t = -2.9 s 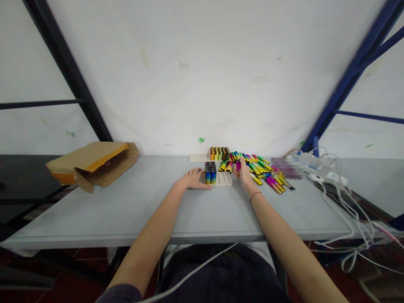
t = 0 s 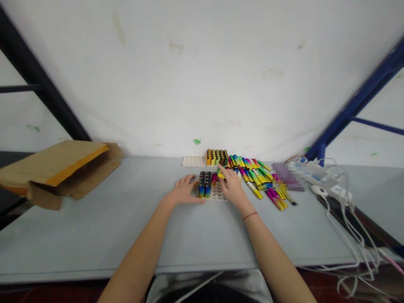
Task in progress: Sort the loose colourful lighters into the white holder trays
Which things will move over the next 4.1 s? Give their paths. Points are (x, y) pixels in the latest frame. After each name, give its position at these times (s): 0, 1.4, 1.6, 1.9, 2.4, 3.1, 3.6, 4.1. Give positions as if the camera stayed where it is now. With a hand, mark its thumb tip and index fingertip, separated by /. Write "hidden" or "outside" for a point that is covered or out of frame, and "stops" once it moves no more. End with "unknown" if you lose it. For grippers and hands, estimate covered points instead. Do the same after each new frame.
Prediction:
iridescent gold lighter: hidden hidden (249, 178) (248, 177) (248, 178) (222, 179) (214, 180) (213, 180)

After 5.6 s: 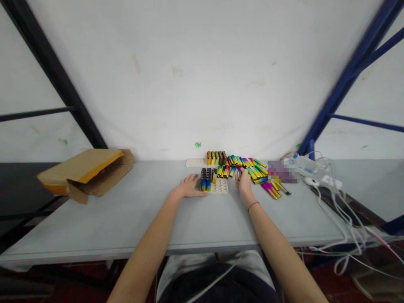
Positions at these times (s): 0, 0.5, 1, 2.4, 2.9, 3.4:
pink and gold lighter: (273, 189) (273, 189) (273, 189) (273, 189) (256, 185) (243, 182)

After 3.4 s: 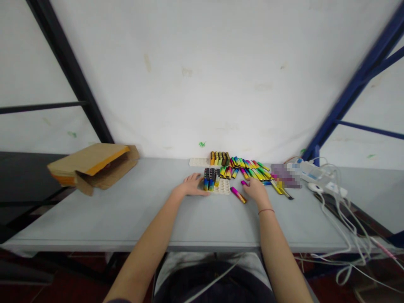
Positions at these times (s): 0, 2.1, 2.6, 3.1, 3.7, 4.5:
pink and gold lighter: (245, 183) (247, 179) (248, 177) (239, 174) (224, 178) (217, 182)
right hand: (245, 183)/(245, 182) (250, 171)/(246, 181) (252, 170)/(247, 179) (233, 173)/(234, 171) (221, 180)/(222, 177) (231, 177)/(226, 174)

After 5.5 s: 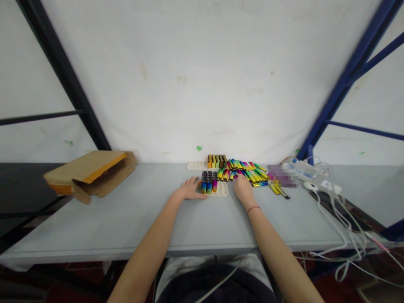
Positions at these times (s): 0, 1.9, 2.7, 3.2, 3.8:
pink and gold lighter: (237, 178) (244, 180) (221, 187) (215, 187) (215, 188)
right hand: (237, 180)/(236, 177) (249, 174)/(241, 181) (224, 180)/(224, 178) (217, 184)/(215, 182) (251, 181)/(254, 185)

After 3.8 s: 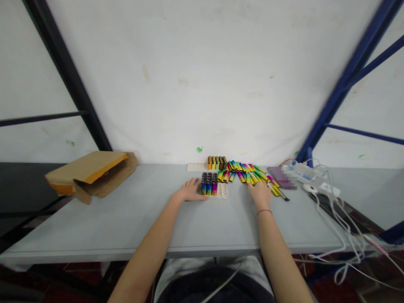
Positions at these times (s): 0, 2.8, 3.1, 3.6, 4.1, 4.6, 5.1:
blue and gold lighter: hidden (251, 179) (233, 177) (221, 179) (216, 177) stops
right hand: (251, 183)/(254, 187) (253, 170)/(245, 178) (230, 177)/(229, 175) (222, 181)/(220, 175) (225, 177)/(220, 173) (222, 181)/(224, 181) (231, 177)/(231, 178)

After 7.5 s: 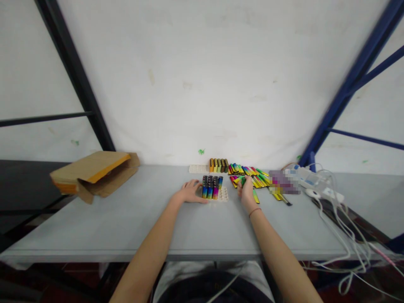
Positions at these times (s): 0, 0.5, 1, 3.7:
green and gold lighter: (243, 182) (240, 180) (237, 179) (221, 185)

